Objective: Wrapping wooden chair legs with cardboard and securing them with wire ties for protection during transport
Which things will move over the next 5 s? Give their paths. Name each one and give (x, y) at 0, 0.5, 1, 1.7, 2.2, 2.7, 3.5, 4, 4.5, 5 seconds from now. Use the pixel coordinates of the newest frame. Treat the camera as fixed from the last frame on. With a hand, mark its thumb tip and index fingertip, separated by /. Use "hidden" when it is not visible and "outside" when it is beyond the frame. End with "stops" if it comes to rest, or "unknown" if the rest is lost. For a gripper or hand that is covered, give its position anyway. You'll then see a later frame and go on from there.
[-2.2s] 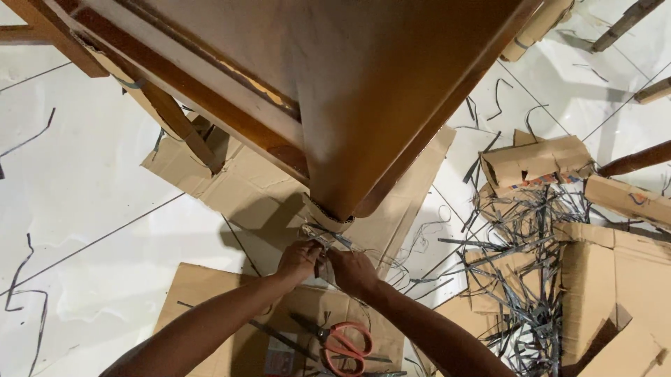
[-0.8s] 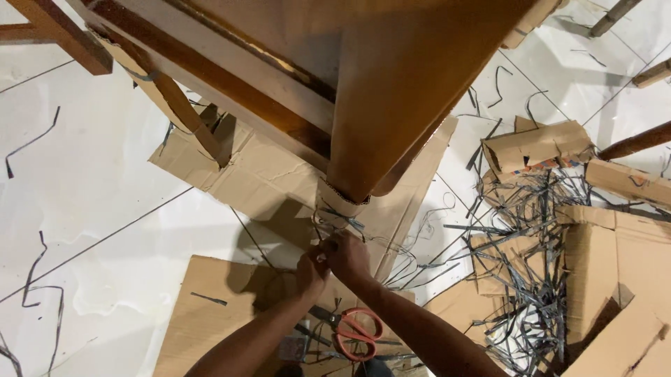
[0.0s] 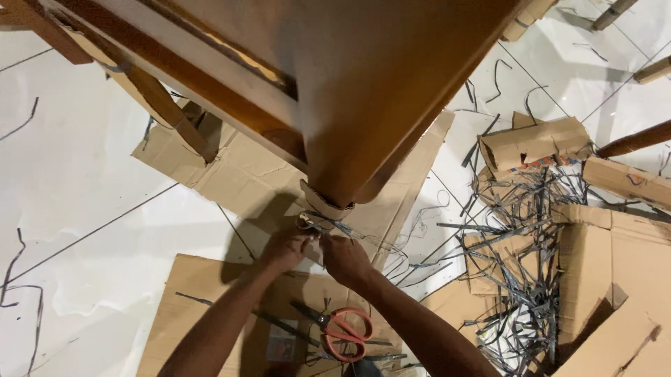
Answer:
left hand: (314, 241)/(312, 239) (311, 233)/(313, 234) (316, 253)/(319, 251) (306, 230)/(312, 233) (305, 231)/(312, 239) (317, 243)/(316, 236) (319, 246)/(321, 240) (313, 257)/(319, 238) (315, 251)/(320, 247) (311, 244)/(315, 237)
right hand: (328, 252)/(323, 243) (330, 253)/(325, 246) (336, 253)/(325, 241) (330, 244)/(328, 245) (322, 239)/(328, 240) (322, 247)/(321, 244) (332, 243)/(334, 244) (335, 234)/(334, 237) (334, 236)/(339, 241) (340, 248)/(336, 245)

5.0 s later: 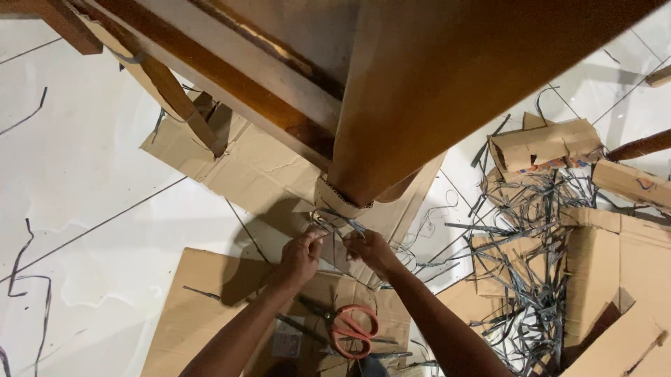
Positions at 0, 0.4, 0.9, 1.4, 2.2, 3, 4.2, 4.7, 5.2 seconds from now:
brown wooden chair: (346, 79) (346, 79) (346, 79) (346, 79) (346, 79) (346, 79) (346, 79) (346, 79) (337, 62)
black tie strip: (333, 226) (330, 236) (323, 234) (322, 229) (329, 231) (329, 231) (330, 227) (329, 226) (268, 197)
left hand: (321, 240)/(324, 232) (325, 244)/(330, 241) (324, 230)/(328, 232) (332, 228)/(321, 242) (325, 239)/(330, 234) (330, 232)/(327, 236) (335, 238)/(335, 237) (330, 233)/(327, 238) (356, 225)/(320, 188)
right hand: (349, 244)/(346, 241) (335, 241)/(333, 238) (333, 237)/(330, 234) (334, 238)/(331, 238) (337, 240)/(334, 238) (336, 234)/(332, 239) (337, 246)/(338, 250) (336, 255)/(337, 257) (377, 181)/(377, 166)

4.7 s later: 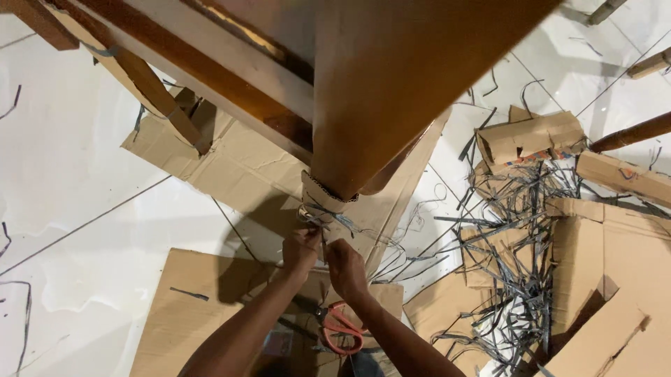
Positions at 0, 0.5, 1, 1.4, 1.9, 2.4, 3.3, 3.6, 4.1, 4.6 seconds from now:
brown wooden chair: (325, 79) (324, 55) (327, 32) (308, 6) (276, 3) (305, 23) (325, 21) (331, 24) (391, 37) (391, 37)
black tie strip: (320, 222) (205, 174) stops
left hand: (322, 230)/(320, 236) (348, 221)/(311, 184) (343, 207)/(325, 176) (301, 201)/(287, 173) (282, 195)/(256, 180) (238, 187)/(250, 174) (247, 202)/(226, 182) (329, 243)/(332, 234) (407, 249)/(416, 247) (386, 257)/(385, 255)
right hand: (329, 252)/(330, 254) (368, 177)/(368, 162) (358, 185)/(362, 176) (325, 173)/(323, 167) (368, 133)/(362, 116) (365, 184)/(367, 168) (355, 198)/(355, 175) (353, 218)/(357, 184) (418, 312)/(417, 299) (501, 355)/(494, 340)

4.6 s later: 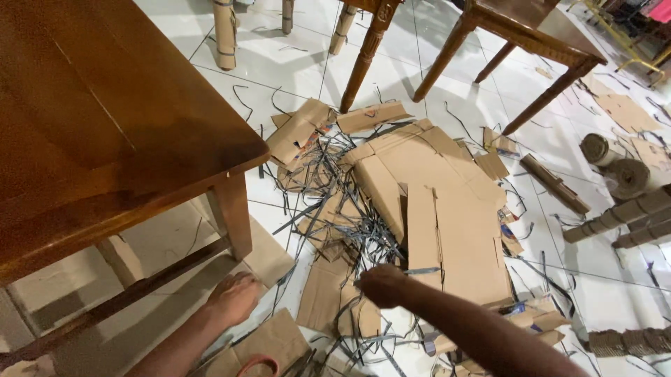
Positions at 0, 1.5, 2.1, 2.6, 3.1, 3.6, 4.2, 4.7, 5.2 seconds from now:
curled cardboard piece with orange and blue print: (299, 132) (299, 132) (300, 119) (307, 143) (305, 219) (319, 219) (330, 233) (319, 254) (321, 253)
left hand: (254, 300)/(255, 298) (260, 298)/(259, 273) (255, 299)/(264, 269) (257, 297)/(265, 269) (288, 247)/(290, 247) (295, 275)/(284, 250) (305, 270)/(289, 255) (311, 281)/(284, 267) (288, 280)/(266, 263)
right hand: (372, 294)/(364, 287) (323, 228)/(319, 221) (280, 176)/(268, 156) (320, 205)/(313, 187) (326, 292)/(325, 260) (331, 295)/(318, 297) (339, 259)/(324, 268) (336, 271)/(321, 263) (341, 258)/(339, 251)

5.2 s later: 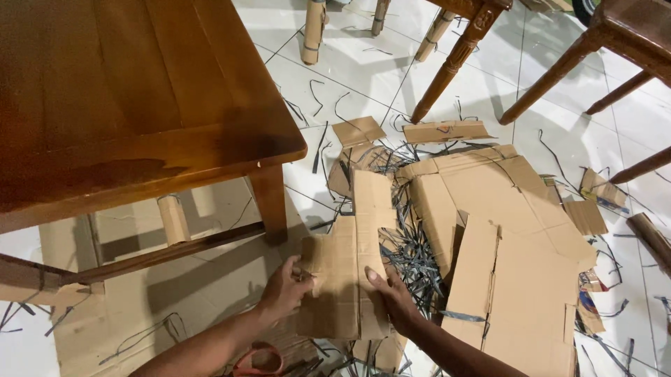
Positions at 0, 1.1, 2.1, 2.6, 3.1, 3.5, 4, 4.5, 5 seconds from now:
curled cardboard piece with orange and blue print: (351, 262) (323, 236) (349, 207) (314, 155) stops
large flattened cardboard sheet: (482, 199) (482, 199) (482, 199) (482, 199) (482, 199) (482, 199) (487, 205) (495, 218) (494, 248)
left hand: (314, 280)/(298, 256) (308, 282)/(302, 239) (302, 299)/(300, 261) (297, 298)/(296, 275) (303, 304)/(302, 287) (303, 306)/(304, 289) (316, 306)/(320, 289) (327, 307)/(331, 291) (327, 320)/(332, 303)
right hand: (369, 274)/(372, 265) (330, 272)/(326, 252) (357, 234)/(363, 220) (373, 275)/(370, 253) (404, 269)/(400, 245) (395, 283)/(378, 267) (436, 253)/(444, 224) (476, 258)/(481, 229) (476, 332)/(482, 296)

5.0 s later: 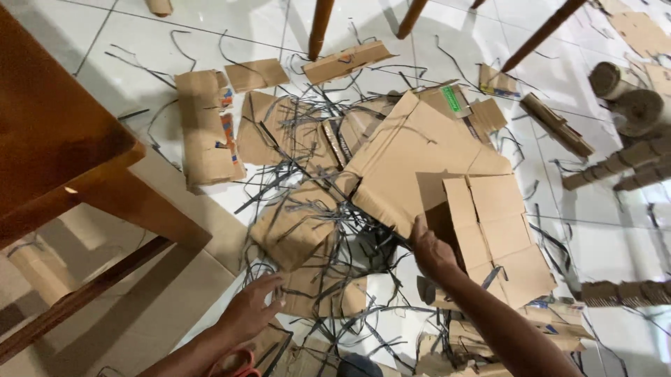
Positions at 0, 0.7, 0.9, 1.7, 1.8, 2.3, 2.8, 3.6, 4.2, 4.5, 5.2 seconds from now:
large flattened cardboard sheet: (419, 170) (385, 220) (384, 217) (381, 212) (381, 209) (399, 174) (393, 166) stops
long folded cardboard strip: hidden (540, 357) (540, 357) (540, 357) (540, 357) (514, 347) (424, 296) (207, 331) (51, 362) (49, 338) (57, 319)
left hand: (284, 300)/(285, 280) (295, 288)/(292, 257) (307, 290)/(310, 263) (350, 325)/(357, 327) (358, 310)/(371, 317) (379, 281)/(389, 260) (393, 296)/(382, 257) (205, 305)/(202, 286) (144, 375)/(136, 347) (63, 359)/(30, 331) (59, 344)/(14, 316)
right hand: (422, 251)/(420, 217) (388, 309)/(372, 281) (394, 311)/(368, 278) (442, 298)/(439, 288) (475, 301)/(471, 297) (470, 335)/(469, 318) (424, 273)/(415, 264) (250, 288)/(237, 264) (59, 341)/(10, 343) (38, 319)/(23, 322) (140, 286)/(123, 268)

